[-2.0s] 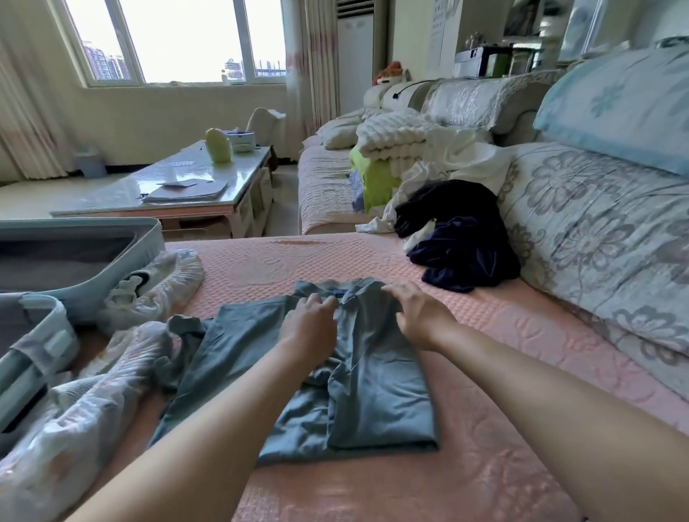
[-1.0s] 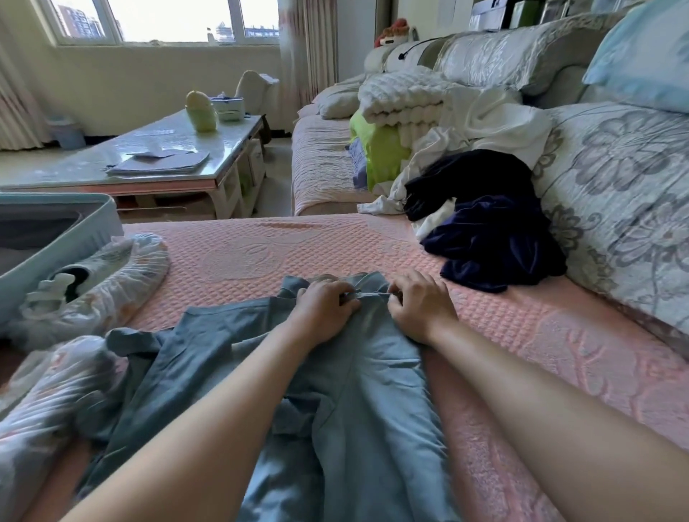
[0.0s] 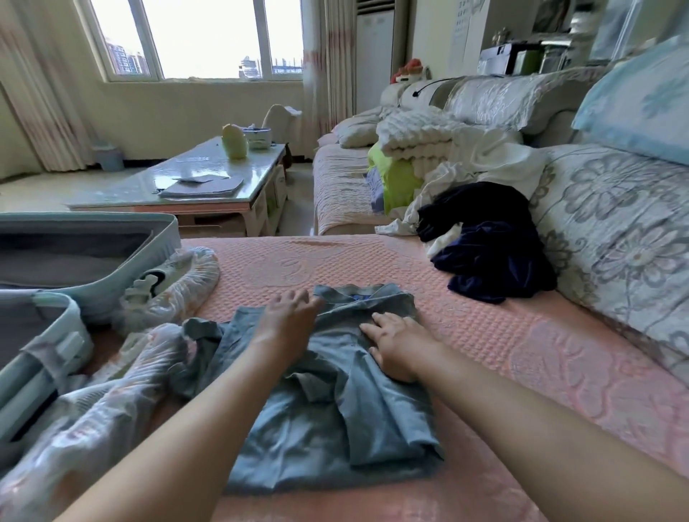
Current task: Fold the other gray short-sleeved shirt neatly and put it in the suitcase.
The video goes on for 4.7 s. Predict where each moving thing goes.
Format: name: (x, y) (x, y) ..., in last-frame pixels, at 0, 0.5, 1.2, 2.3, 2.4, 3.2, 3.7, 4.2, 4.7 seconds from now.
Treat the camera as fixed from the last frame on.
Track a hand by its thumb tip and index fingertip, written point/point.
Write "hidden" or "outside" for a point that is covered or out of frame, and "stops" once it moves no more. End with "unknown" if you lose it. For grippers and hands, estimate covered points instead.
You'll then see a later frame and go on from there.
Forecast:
gray short-sleeved shirt: (321, 387) (297, 383) (304, 381) (318, 382) (323, 382) (375, 390) stops
left hand: (304, 322)/(323, 296) (358, 429)/(380, 428) (353, 415)/(350, 363) (215, 415)/(220, 416) (232, 402)/(244, 399) (321, 374)/(348, 351) (342, 306)/(355, 286) (367, 380)/(373, 349) (316, 302)/(323, 290)
right hand: (367, 346)/(362, 321) (407, 456)/(373, 363) (372, 424)/(368, 377) (299, 436)/(314, 388) (304, 426)/(313, 383) (357, 367)/(361, 334) (386, 323)/(396, 328) (424, 328)/(425, 320) (377, 305)/(375, 301)

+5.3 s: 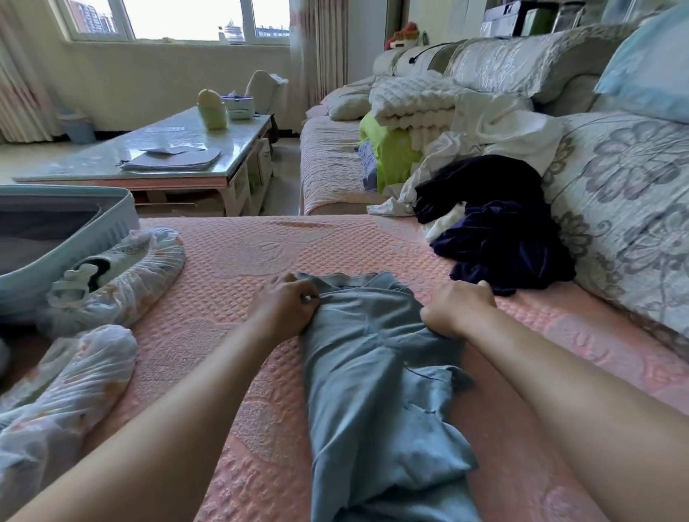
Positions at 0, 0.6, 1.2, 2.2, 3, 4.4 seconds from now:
gray short-sleeved shirt: (379, 393) (383, 407) (376, 413) (366, 412) (365, 412) (373, 409)
left hand: (318, 295)/(320, 294) (359, 340)/(359, 342) (305, 486)/(302, 474) (327, 408)/(328, 356) (326, 347)/(315, 329) (348, 349)/(329, 353)
right hand: (428, 303)/(437, 300) (388, 358)/(377, 357) (403, 447)/(374, 428) (303, 287)/(300, 277) (328, 294)/(316, 290) (391, 304)/(377, 295)

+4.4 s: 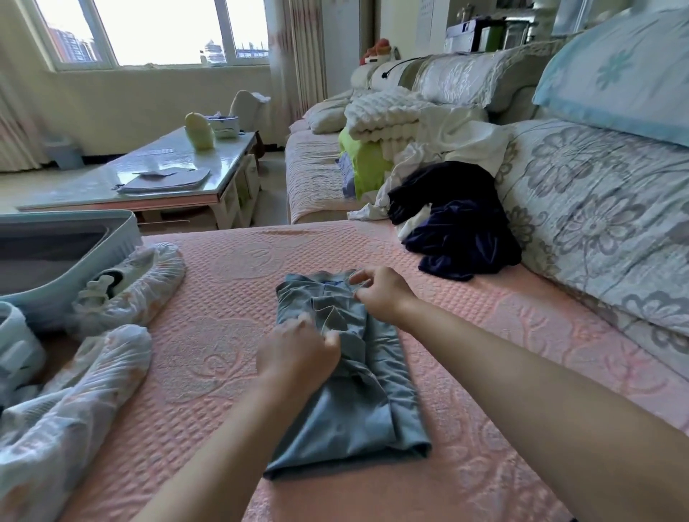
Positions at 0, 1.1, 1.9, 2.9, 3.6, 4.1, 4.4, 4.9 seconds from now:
gray short-sleeved shirt: (350, 375) (337, 367) (333, 359) (350, 368) (341, 366) (349, 358) (340, 359) (342, 373)
left hand: (326, 326)/(312, 332) (341, 389)/(341, 339) (287, 421)/(295, 432) (338, 365)/(343, 339) (301, 331)/(297, 339) (354, 368)/(359, 343) (359, 405)/(347, 345) (293, 399)/(288, 394)
right hand: (362, 290)/(350, 284) (352, 393)/(347, 345) (392, 403)/(362, 405) (380, 337)/(385, 344) (365, 350)/(379, 355) (371, 341)/(384, 342) (352, 388)/(349, 342) (403, 369)/(403, 380)

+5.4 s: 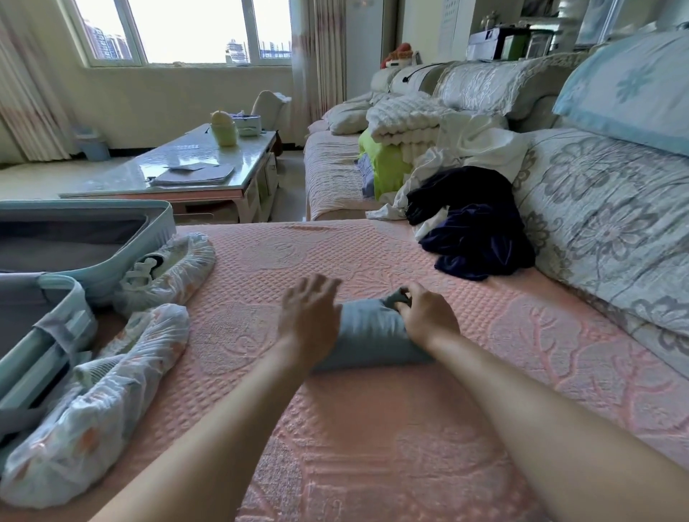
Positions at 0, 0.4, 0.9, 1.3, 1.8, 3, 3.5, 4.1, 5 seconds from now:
gray short-sleeved shirt: (366, 334) (363, 336) (343, 361) (331, 369) (334, 363) (326, 402) (312, 396) outside outside
left hand: (342, 301)/(339, 274) (370, 342)/(343, 302) (304, 341)/(316, 307) (306, 339)/(287, 323) (317, 321)/(305, 303) (329, 393)/(316, 344) (289, 410)/(312, 362) outside outside
right hand: (398, 303)/(403, 293) (374, 328)/(374, 305) (369, 350)/(383, 351) (325, 348)/(324, 315) (338, 345)/(339, 304) (349, 413)/(330, 347) (347, 388)/(319, 351) outside outside

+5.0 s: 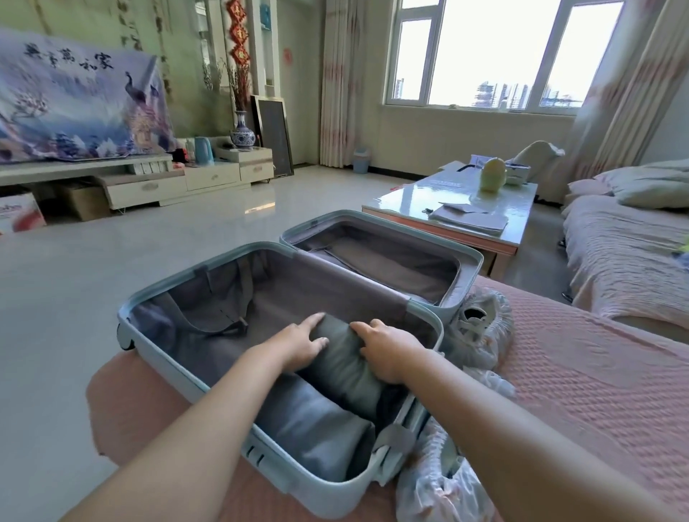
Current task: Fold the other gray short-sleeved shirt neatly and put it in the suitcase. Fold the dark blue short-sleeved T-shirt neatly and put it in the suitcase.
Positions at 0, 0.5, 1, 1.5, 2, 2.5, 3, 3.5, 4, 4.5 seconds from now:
gray short-sleeved shirt: (344, 364) (339, 376) (349, 389) (334, 371) stops
left hand: (326, 338)/(322, 312) (324, 337)/(325, 322) (349, 341)/(347, 329) outside/(679, 376) outside outside outside outside outside outside
right hand: (362, 348)/(355, 326) (351, 360)/(343, 342) (346, 359)/(352, 344) outside/(688, 403) outside outside outside outside outside outside

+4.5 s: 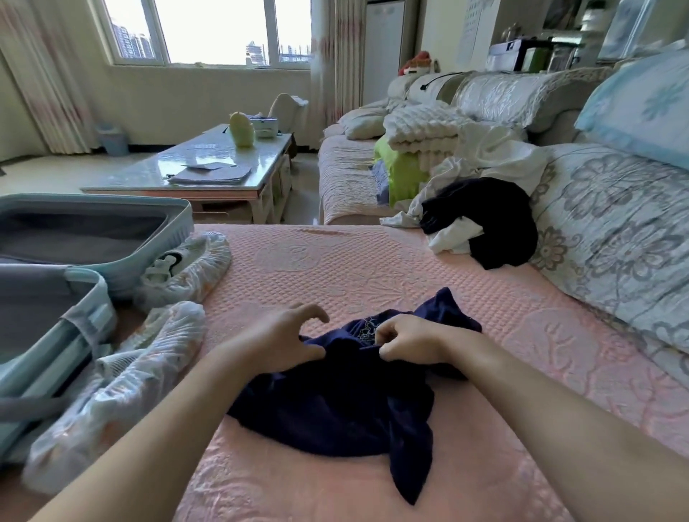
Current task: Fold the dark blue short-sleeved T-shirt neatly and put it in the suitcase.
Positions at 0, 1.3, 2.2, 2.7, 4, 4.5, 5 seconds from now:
dark blue T-shirt: (355, 387) (317, 396) (302, 442) (307, 445) (315, 390) (306, 404) (312, 403)
left hand: (317, 347)/(325, 325) (248, 358)/(237, 361) (284, 381)/(299, 377) (289, 360)/(326, 352) (376, 417)/(370, 367) (275, 413)/(270, 415) (334, 371)/(352, 365)
right hand: (385, 355)/(383, 356) (319, 350)/(318, 352) (332, 357)/(335, 361) (326, 391)/(337, 389) (403, 355)/(405, 323) (396, 342)/(390, 335) (421, 299)/(412, 291)

